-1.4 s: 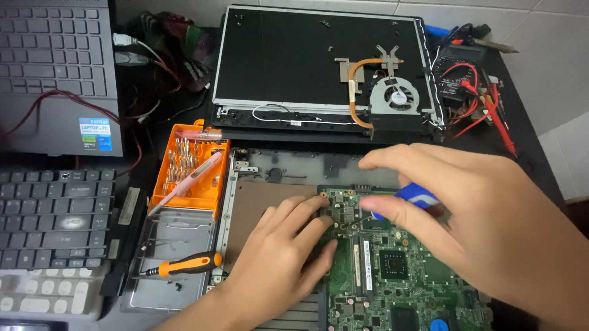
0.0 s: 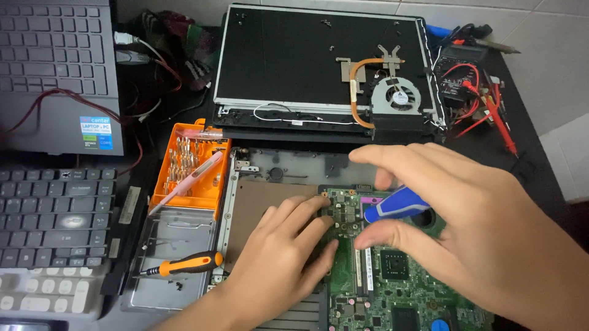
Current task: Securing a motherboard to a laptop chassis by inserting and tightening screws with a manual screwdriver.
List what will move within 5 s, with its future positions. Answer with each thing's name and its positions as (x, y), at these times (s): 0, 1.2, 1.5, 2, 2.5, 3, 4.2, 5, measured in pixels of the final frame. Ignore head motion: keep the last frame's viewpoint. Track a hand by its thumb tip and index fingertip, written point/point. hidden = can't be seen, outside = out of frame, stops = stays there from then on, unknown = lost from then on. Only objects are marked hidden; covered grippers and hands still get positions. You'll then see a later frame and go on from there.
right hand: (361, 242)/(353, 163) (367, 224)/(343, 160) (368, 208)/(346, 162) (362, 217)/(349, 156) (365, 223)/(351, 157) (383, 222)/(359, 176) (371, 216)/(364, 182) (378, 226)/(340, 169)

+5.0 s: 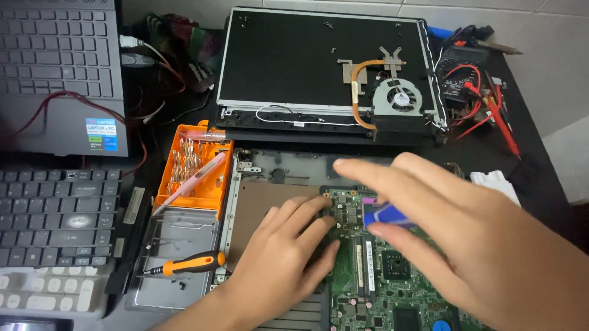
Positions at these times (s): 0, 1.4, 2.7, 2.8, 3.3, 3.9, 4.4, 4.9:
blue and grey screwdriver: (388, 215) (393, 210) (396, 202) (396, 203) (400, 200) (403, 202) (400, 204) (396, 215)
right hand: (379, 226)/(342, 170) (374, 231)/(352, 181) (365, 224)/(362, 180) (365, 219)/(353, 180) (369, 220)/(366, 155) (374, 218)/(376, 161) (378, 219)/(375, 172) (385, 225)/(351, 174)

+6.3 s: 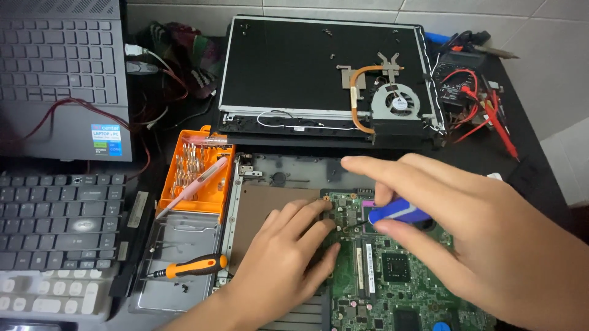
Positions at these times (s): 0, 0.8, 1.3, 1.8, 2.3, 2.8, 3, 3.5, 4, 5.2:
blue and grey screwdriver: (394, 211) (404, 202) (406, 202) (396, 215) (393, 216) (402, 206) (394, 215) (406, 210) (408, 209) (399, 206)
right hand: (382, 222)/(345, 161) (378, 224)/(371, 176) (370, 225)/(381, 174) (387, 231)/(365, 187) (378, 227)/(356, 194) (374, 219)/(360, 176) (380, 227)/(354, 183) (376, 225)/(365, 180) (372, 228)/(376, 166) (373, 231)/(367, 158)

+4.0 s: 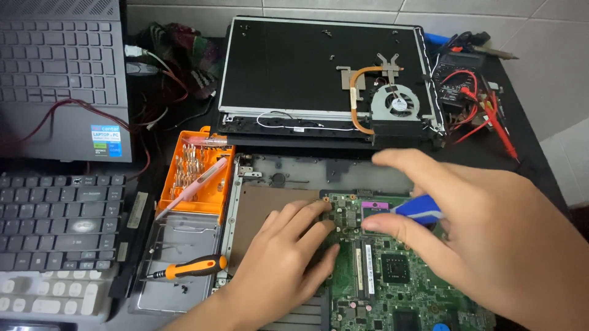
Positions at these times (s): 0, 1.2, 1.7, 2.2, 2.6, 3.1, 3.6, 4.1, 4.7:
blue and grey screwdriver: (407, 210) (398, 206) (394, 220) (397, 216) (407, 210) (403, 206) (395, 206) (394, 211) (412, 201)
right hand: (371, 228)/(375, 167) (372, 232)/(366, 158) (384, 233)/(350, 177) (390, 226)/(358, 178) (384, 221)/(366, 176) (381, 221)/(365, 170) (373, 232)/(364, 170) (386, 227)/(353, 176) (397, 205)/(378, 157)

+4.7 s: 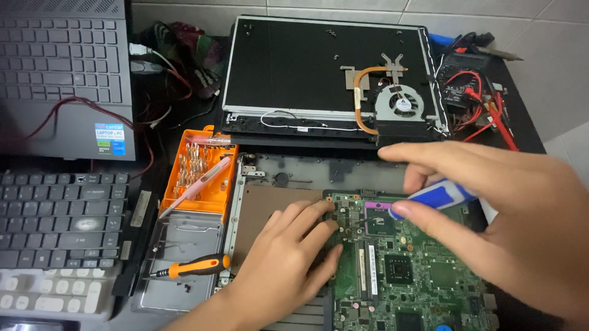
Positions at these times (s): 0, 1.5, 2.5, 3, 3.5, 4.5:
blue and grey screwdriver: (419, 201) (389, 171) stops
left hand: (338, 247)/(333, 230) (339, 248)/(335, 230) (336, 253)/(306, 173) (343, 251)/(310, 176) (344, 250)/(321, 188) (337, 238)/(336, 220)
right hand: (402, 206)/(384, 157) (396, 179)/(390, 169) (316, 219)/(321, 228) (338, 189)/(336, 190) (362, 217)/(359, 223) (342, 230)/(341, 240)

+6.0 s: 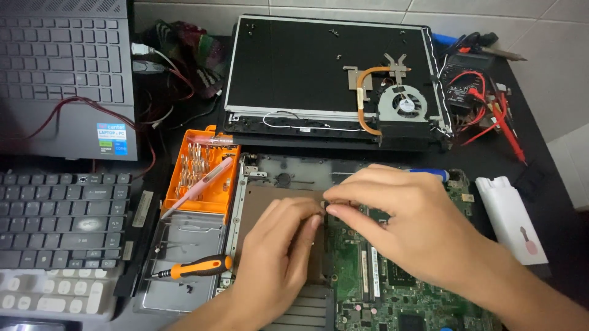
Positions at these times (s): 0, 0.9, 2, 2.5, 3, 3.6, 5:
blue and grey screwdriver: (419, 172) (419, 172) (393, 174) (405, 156) (469, 139) (516, 222) (466, 210)
left hand: (314, 220)/(322, 217) (321, 230)/(331, 224) (330, 235)/(336, 234) (332, 236)/(332, 236) (333, 235)/(334, 237) (337, 236)/(338, 236) (348, 302)/(336, 248)
right hand: (332, 210)/(327, 199) (343, 202)/(338, 198) (404, 183)/(397, 172) (411, 167)/(410, 156) (480, 161)/(493, 116) (561, 197)/(514, 201) (446, 214)/(453, 219)

